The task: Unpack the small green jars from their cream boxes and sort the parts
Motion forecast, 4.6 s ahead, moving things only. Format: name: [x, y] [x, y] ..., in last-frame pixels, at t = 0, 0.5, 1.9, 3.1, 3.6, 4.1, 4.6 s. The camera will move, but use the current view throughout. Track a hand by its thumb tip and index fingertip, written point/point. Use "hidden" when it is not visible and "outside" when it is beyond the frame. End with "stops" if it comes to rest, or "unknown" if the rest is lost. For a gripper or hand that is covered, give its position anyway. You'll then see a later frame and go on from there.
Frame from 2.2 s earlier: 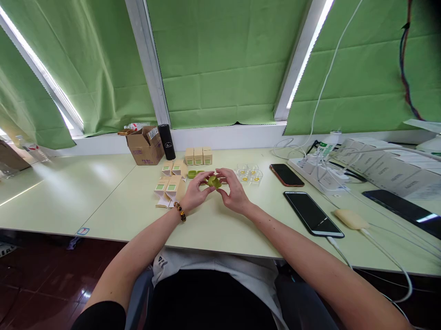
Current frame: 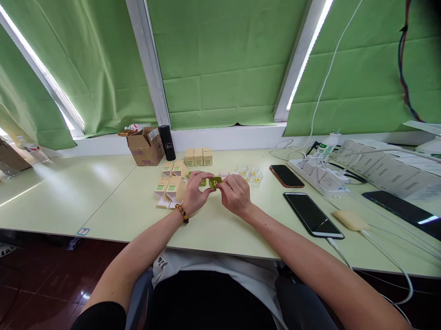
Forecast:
green jar lid: [214, 182] [201, 172] [192, 163] [193, 181] stops
left hand: [214, 186]/[213, 178] [204, 177]/[200, 168] [193, 168]/[193, 170] [185, 185]/[187, 187] [185, 185]/[188, 187] [191, 184]/[193, 187] [213, 199]/[212, 200]
right hand: [219, 184]/[218, 190] [224, 180]/[221, 182] [215, 194]/[213, 196] [213, 196]/[212, 199] [211, 196]/[208, 194] [212, 195]/[210, 197] [223, 172]/[219, 170]

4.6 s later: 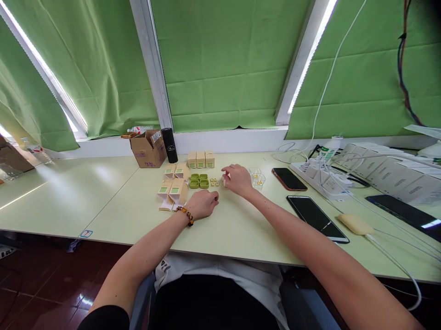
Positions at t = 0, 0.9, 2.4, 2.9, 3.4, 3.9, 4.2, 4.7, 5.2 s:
cream box with green label: [210, 156] [211, 156] [216, 191] [217, 191] [218, 189] [217, 186] [219, 184] [220, 186] [221, 187]
left hand: [216, 202]/[215, 203] [216, 201]/[216, 201] [203, 196]/[208, 180] [209, 197]/[211, 181] [220, 201]/[213, 178] [214, 193]/[213, 179] [212, 191]/[217, 182] [217, 194]/[224, 187] [219, 195]/[222, 183]
right hand: [226, 174]/[222, 173] [214, 166]/[211, 157] [232, 191]/[228, 180] [224, 200]/[220, 180] [225, 196]/[225, 179] [227, 186]/[229, 180] [224, 191]/[227, 176] [225, 195]/[225, 175] [228, 191]/[228, 176]

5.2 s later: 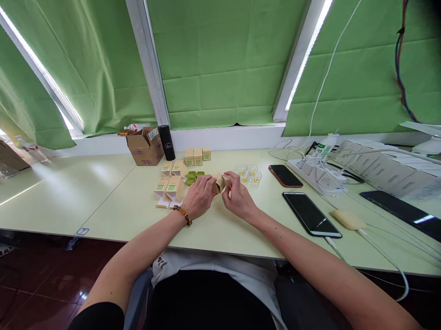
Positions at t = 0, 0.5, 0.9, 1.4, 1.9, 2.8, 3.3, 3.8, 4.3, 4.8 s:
cream box with green label: [217, 184] [218, 184] [216, 183] [214, 182] [212, 182] [212, 181] [212, 181] [213, 181] [213, 182] [209, 175]
green jar lid with white insert: hidden hidden hidden [214, 182] [214, 182] [221, 181] [224, 179] [225, 180] [229, 178] [234, 173]
left hand: [215, 192]/[218, 180] [213, 191]/[216, 182] [213, 191]/[215, 174] [212, 189]/[213, 171] [211, 188]/[212, 169] [212, 189]/[218, 172] [212, 189]/[218, 172] [212, 189]/[220, 174] [213, 189]/[219, 173] [206, 183]/[207, 166]
right hand: [224, 188]/[224, 173] [239, 177]/[234, 167] [234, 183]/[222, 177] [230, 183]/[221, 178] [223, 187]/[219, 183] [225, 179]/[229, 181] [228, 176]/[232, 178] [228, 175]/[231, 179] [233, 172]/[236, 176] [238, 167]/[242, 171]

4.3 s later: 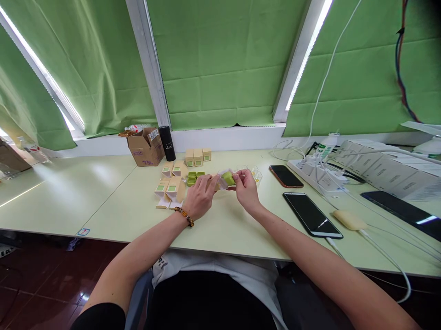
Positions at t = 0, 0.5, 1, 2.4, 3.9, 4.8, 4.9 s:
cream box with green label: [213, 182] [209, 175] [203, 172] [208, 176] [212, 170] stops
green jar lid with white insert: [229, 179] [234, 173] [223, 191] [218, 201] stops
clear jar base: [223, 182] [229, 178] [223, 197] [218, 208] stops
left hand: [213, 189]/[219, 174] [207, 184]/[207, 167] [203, 178]/[196, 162] [201, 175]/[203, 168] [211, 182]/[208, 165] stops
right hand: [233, 172]/[236, 176] [238, 168]/[242, 172] [227, 186]/[227, 188] [211, 182]/[209, 181] [215, 174]/[214, 175] stops

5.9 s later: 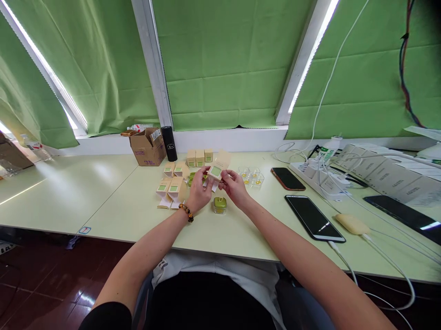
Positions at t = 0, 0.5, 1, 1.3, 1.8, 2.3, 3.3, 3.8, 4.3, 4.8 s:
cream box with green label: [217, 171] [218, 170] [218, 172] [217, 170] [219, 175] [211, 167] [245, 155] [245, 157] stops
left hand: [213, 180]/[211, 168] [218, 183]/[210, 168] [208, 175]/[206, 169] [215, 176]/[210, 175] [204, 178]/[207, 178] [211, 176]/[206, 176] [212, 178]/[213, 178] [215, 179]/[215, 179] [214, 181]/[214, 180] [223, 204]/[224, 189]
right hand: [222, 171]/[222, 174] [222, 170]/[218, 172] [220, 173]/[220, 171] [218, 174]/[220, 173] [218, 177]/[220, 170] [218, 174]/[220, 171] [251, 156]/[254, 155] unknown

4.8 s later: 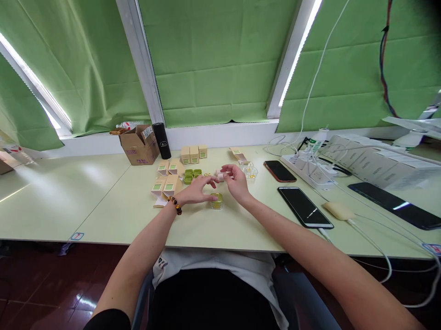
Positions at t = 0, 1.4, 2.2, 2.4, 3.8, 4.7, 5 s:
green jar lid with white insert: [216, 197] [213, 178] [219, 170] [219, 170] [199, 172] stops
clear jar base: [216, 204] [218, 178] [220, 176] [220, 177] [219, 181] [233, 164] [249, 167]
left hand: [219, 200]/[220, 185] [216, 186]/[211, 166] [214, 181]/[212, 168] [217, 181]/[212, 166] [194, 164]/[195, 169] stops
right hand: [224, 174]/[222, 169] [217, 183]/[220, 174] [226, 173]/[222, 172] [225, 173]/[219, 175] [216, 188]/[215, 174] [235, 166]/[237, 167] [253, 170]/[250, 172]

